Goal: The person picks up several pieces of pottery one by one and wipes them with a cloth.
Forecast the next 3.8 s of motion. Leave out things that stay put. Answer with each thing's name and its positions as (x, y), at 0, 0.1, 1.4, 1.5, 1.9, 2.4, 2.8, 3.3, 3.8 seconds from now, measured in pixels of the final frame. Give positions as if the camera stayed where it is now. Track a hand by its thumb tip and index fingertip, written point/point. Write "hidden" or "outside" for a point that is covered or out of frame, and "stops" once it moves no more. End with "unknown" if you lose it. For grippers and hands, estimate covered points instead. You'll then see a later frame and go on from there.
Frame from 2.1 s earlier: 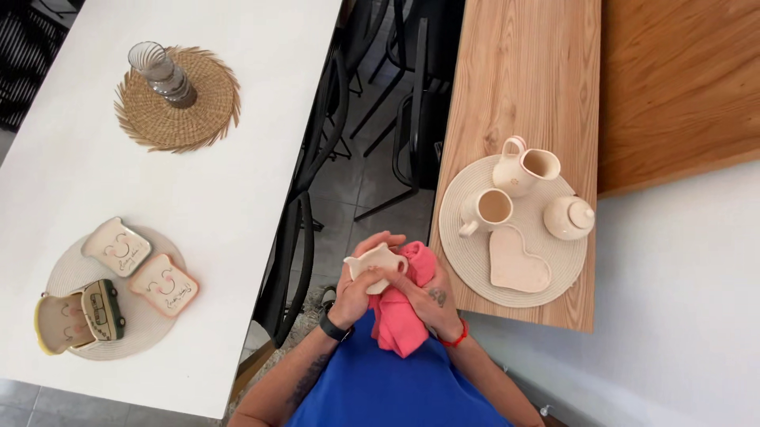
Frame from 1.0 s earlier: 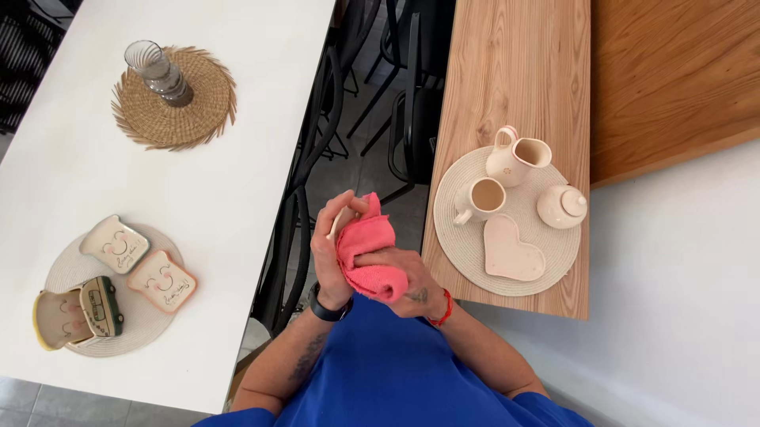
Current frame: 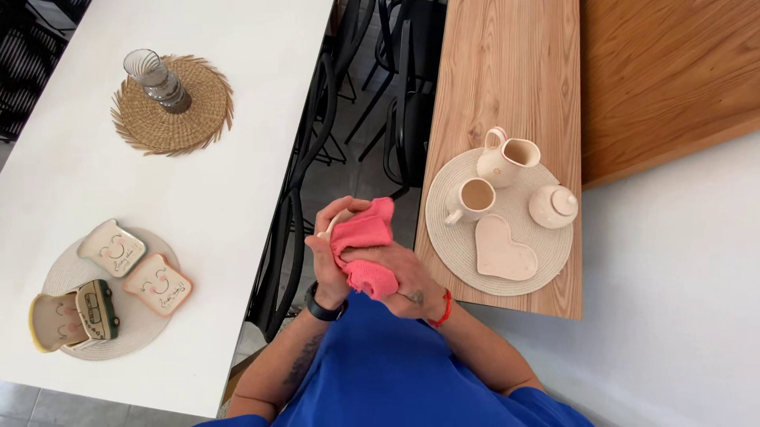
small teapot-shaped ceramic dish: (337, 222) (336, 224) (375, 230) (374, 234) (377, 235) (376, 235) (382, 234) (433, 260) (472, 282)
pink cloth: (366, 246) (368, 244) (405, 251) (406, 248) (409, 257) (407, 257) (414, 259) (456, 311) (506, 347)
left hand: (307, 242)/(353, 200) (306, 241)/(352, 201) (351, 250)/(384, 210) (354, 249)/(386, 211) (362, 249)/(393, 213) (360, 253)/(389, 211) (372, 254)/(397, 211) (426, 252)/(443, 242) (475, 269)/(484, 261)
right hand: (356, 281)/(342, 249) (358, 278)/(344, 250) (390, 279)/(384, 265) (389, 278)/(385, 264) (401, 272)/(395, 250) (397, 279)/(388, 261) (405, 277)/(396, 263) (449, 303)/(447, 300) (516, 324)/(511, 300)

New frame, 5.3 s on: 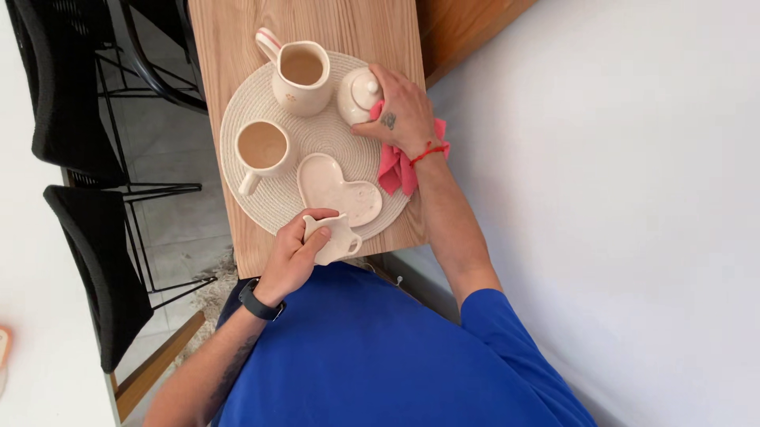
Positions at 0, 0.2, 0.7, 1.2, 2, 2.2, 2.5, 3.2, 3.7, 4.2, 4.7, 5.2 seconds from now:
small teapot-shaped ceramic dish: (334, 237) (335, 235) (357, 199) (385, 159) (356, 160) (352, 162) (350, 163) (350, 163) (350, 163) (350, 163) (343, 160) (340, 159)
pink cloth: (401, 166) (401, 166) (403, 241) (412, 214) (399, 212) (399, 215) (400, 221) (249, 271) (256, 276) (253, 270) (272, 277) (298, 276)
lidded ceramic sugar bowl: (361, 95) (360, 96) (365, 99) (365, 99) (365, 99) (365, 99) (365, 99) (365, 99) (373, 99) (377, 109) stops
heart-shaped ceramic plate: (337, 193) (337, 193) (337, 193) (337, 193) (337, 193) (337, 193) (337, 193) (337, 193) (337, 193) (337, 193) (337, 193) (330, 210)
left hand: (326, 228)/(337, 217) (326, 229)/(336, 213) (348, 203)/(345, 172) (333, 238)/(337, 221) (328, 249)/(337, 240) (327, 251)/(333, 241) (328, 254)/(330, 242) (243, 274)/(250, 270) (257, 274)/(260, 249) (259, 272)/(253, 250) (273, 282)/(269, 268) (293, 292)/(299, 268)
right hand: (354, 132)/(369, 72) (359, 138)/(375, 67) (370, 211)/(373, 202) (403, 162)/(402, 158) (374, 165)/(377, 152) (371, 165)/(372, 151) (379, 169)/(396, 158) (348, 144)/(392, 88) (354, 128)/(384, 72) (364, 144)/(409, 103) (370, 157)/(372, 152) (368, 198)/(377, 191)

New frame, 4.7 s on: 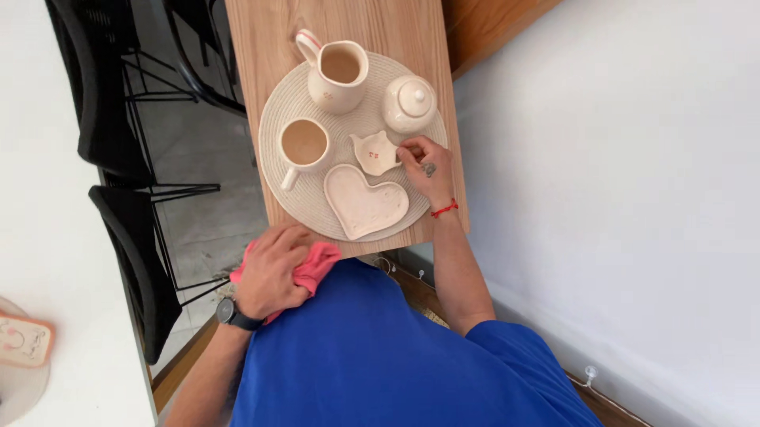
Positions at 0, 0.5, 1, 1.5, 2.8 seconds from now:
pink cloth: (308, 268) (332, 266) (337, 269) (324, 266) (281, 264)
left hand: (309, 273)/(304, 259) (328, 282)/(332, 260) (331, 284)/(339, 263) (312, 281)/(316, 265) (272, 272)/(295, 256)
right hand: (397, 151)/(399, 146) (397, 190)/(405, 184) (400, 179)/(406, 179) (414, 170)/(423, 170) (414, 205)/(413, 167)

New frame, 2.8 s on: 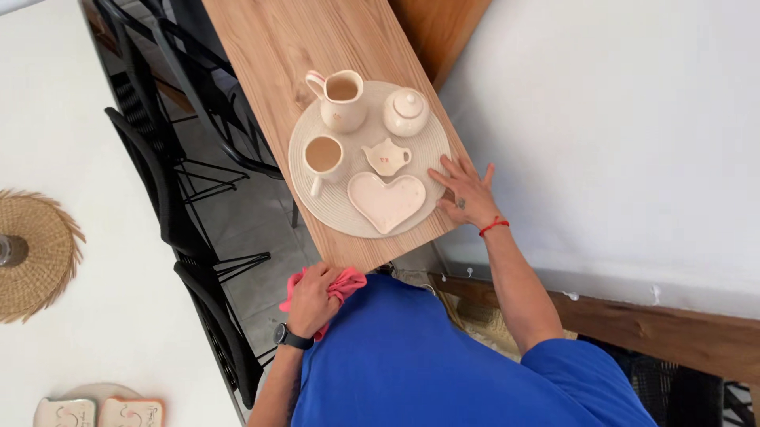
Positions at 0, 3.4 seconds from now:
round cream woven placemat: (369, 159) outside
right hand: (438, 204)/(426, 171) (273, 22)/outside

